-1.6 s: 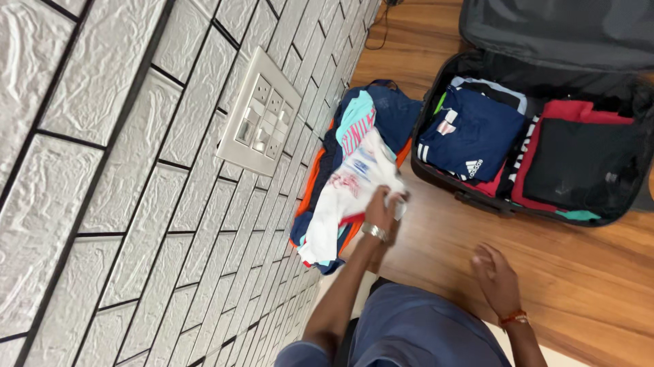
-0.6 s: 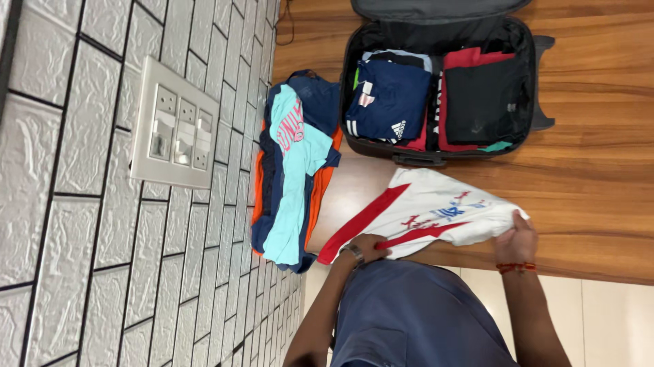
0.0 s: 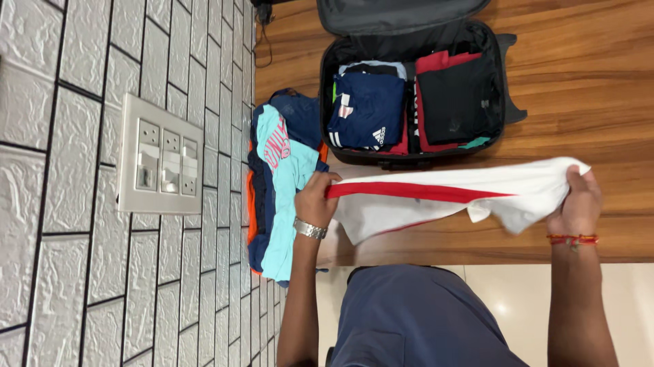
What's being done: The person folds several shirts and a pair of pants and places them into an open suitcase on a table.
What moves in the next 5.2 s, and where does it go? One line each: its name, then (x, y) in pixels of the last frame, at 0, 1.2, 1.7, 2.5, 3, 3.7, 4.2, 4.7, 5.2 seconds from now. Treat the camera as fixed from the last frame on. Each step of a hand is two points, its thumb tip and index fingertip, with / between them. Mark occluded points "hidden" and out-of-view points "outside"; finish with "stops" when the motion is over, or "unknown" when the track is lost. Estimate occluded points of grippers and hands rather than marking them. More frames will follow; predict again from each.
white T-shirt with red side panels: (450, 196) (413, 216) (415, 215) (408, 210) stops
left hand: (337, 188)/(337, 180) (331, 269)/(334, 264) (326, 237)/(324, 234) (325, 233)/(321, 235) (319, 234)/(316, 233) (346, 227)/(347, 219) (335, 223)/(334, 219) (322, 249)/(315, 253) (315, 247)/(317, 247)
right hand: (575, 168)/(570, 161) (504, 271)/(507, 262) (522, 247)/(510, 241) (480, 254)/(494, 256) (512, 254)/(507, 256) (469, 227)/(469, 222) (487, 229)/(504, 225) (493, 248)/(496, 248) (509, 262)/(502, 263)

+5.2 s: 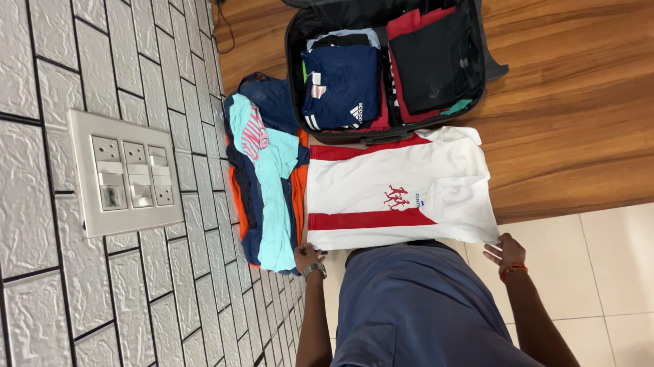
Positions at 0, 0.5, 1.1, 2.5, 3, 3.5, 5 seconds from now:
white T-shirt with red side panels: (396, 192) (395, 196) (395, 196) (397, 201) (396, 206) (394, 204) (402, 190)
left hand: (308, 244)/(310, 243) (315, 248)/(309, 249) (310, 222)/(310, 213) (320, 179)/(323, 174) (314, 189)/(314, 179) (301, 195)/(304, 191) (306, 174)/(305, 168)
right hand: (501, 231)/(495, 232) (491, 220)/(493, 212) (486, 179)/(493, 167) (477, 203)/(480, 195) (467, 179)/(468, 173) (475, 181)/(483, 174) (484, 139)/(487, 136)

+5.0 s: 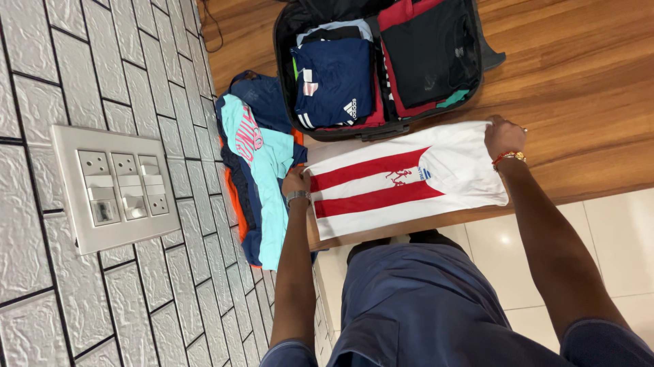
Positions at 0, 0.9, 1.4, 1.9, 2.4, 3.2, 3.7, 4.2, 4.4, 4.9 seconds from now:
left hand: (306, 171)/(304, 166) (376, 196)/(377, 186) (431, 158)/(421, 151) (433, 170)/(425, 171) (427, 183)/(433, 181) (384, 174)/(386, 162) (344, 176)/(346, 173) (333, 173)/(334, 167) (334, 185)/(335, 178) (328, 201)/(330, 193)
right hand: (485, 127)/(488, 124) (457, 154)/(458, 154) (464, 140)/(463, 124) (479, 158)/(481, 149) (497, 180)/(498, 176) (472, 155)/(463, 146) (469, 142)/(461, 140) (482, 135)/(472, 130) (480, 159)/(469, 153) (476, 184)/(469, 177)

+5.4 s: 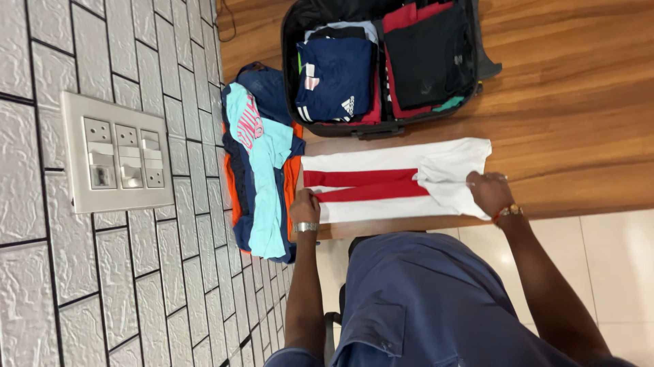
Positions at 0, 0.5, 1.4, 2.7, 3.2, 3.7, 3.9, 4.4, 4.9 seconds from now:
white T-shirt with red side panels: (393, 183) (393, 181) (401, 183) (408, 181) (398, 183) (402, 183) (406, 189) (401, 186) (392, 181)
left hand: (312, 195)/(312, 195) (305, 203)/(299, 198) (336, 187)/(329, 176) (382, 193)/(373, 170) (359, 186)/(356, 175) (390, 189)/(386, 180) (419, 195)/(412, 177) (335, 166)/(348, 160) (364, 183)/(369, 175)
right hand: (470, 184)/(471, 184) (475, 186)/(494, 182) (430, 182)/(430, 169) (370, 178)/(368, 175) (414, 173)/(413, 163) (400, 184)/(414, 171) (408, 180)/(415, 174) (423, 169)/(406, 169) (427, 176)/(422, 158)

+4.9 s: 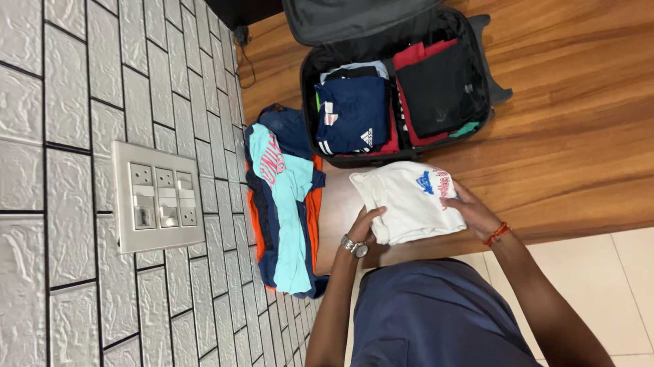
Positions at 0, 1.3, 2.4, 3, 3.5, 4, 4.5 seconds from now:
white T-shirt with red side panels: (409, 202) (350, 107) (349, 105) (352, 114) stops
turquoise T-shirt with pink lettering: (285, 204) (285, 204) (285, 204) (293, 198) (313, 187) (393, 198) (401, 206)
left hand: (381, 205)/(385, 197) (329, 147)/(320, 144) (311, 222)/(309, 217) (297, 236)/(291, 235) (333, 213)/(342, 203) (336, 201)/(345, 197) (341, 217)/(347, 210)
right hand: (443, 196)/(437, 178) (335, 147)/(328, 114) (329, 147)/(323, 105) (355, 157)/(357, 133) (365, 237)/(358, 215) (460, 208)/(466, 216) (447, 231)/(445, 224)

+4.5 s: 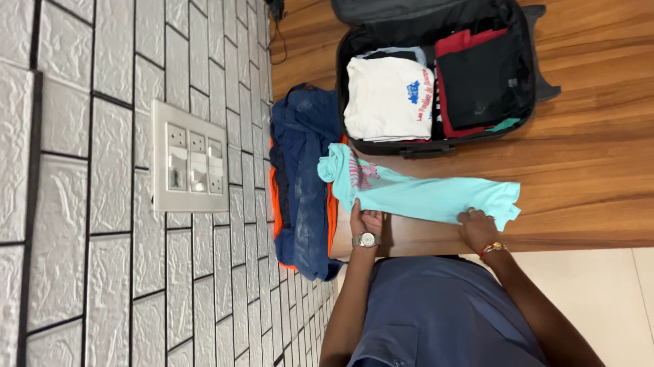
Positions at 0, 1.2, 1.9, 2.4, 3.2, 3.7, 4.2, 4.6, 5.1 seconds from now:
turquoise T-shirt with pink lettering: (417, 196) (428, 194) (435, 197) (438, 196) (436, 192) (444, 194) (444, 196) (446, 193) (441, 191)
left hand: (356, 201)/(362, 195) (293, 234)/(294, 220) (344, 245)/(348, 245) (351, 227)/(341, 224) (333, 230)/(332, 231) (351, 244)/(343, 240) (342, 193)/(340, 195) (319, 197)/(317, 196) (348, 236)/(343, 235)
right hand: (461, 226)/(459, 219) (565, 213)/(562, 210) (521, 236)/(537, 234) (533, 202)/(540, 199) (550, 223)/(551, 223) (558, 212)/(568, 203) (442, 204)/(439, 181) (429, 191)/(428, 172) (365, 191)/(364, 186)

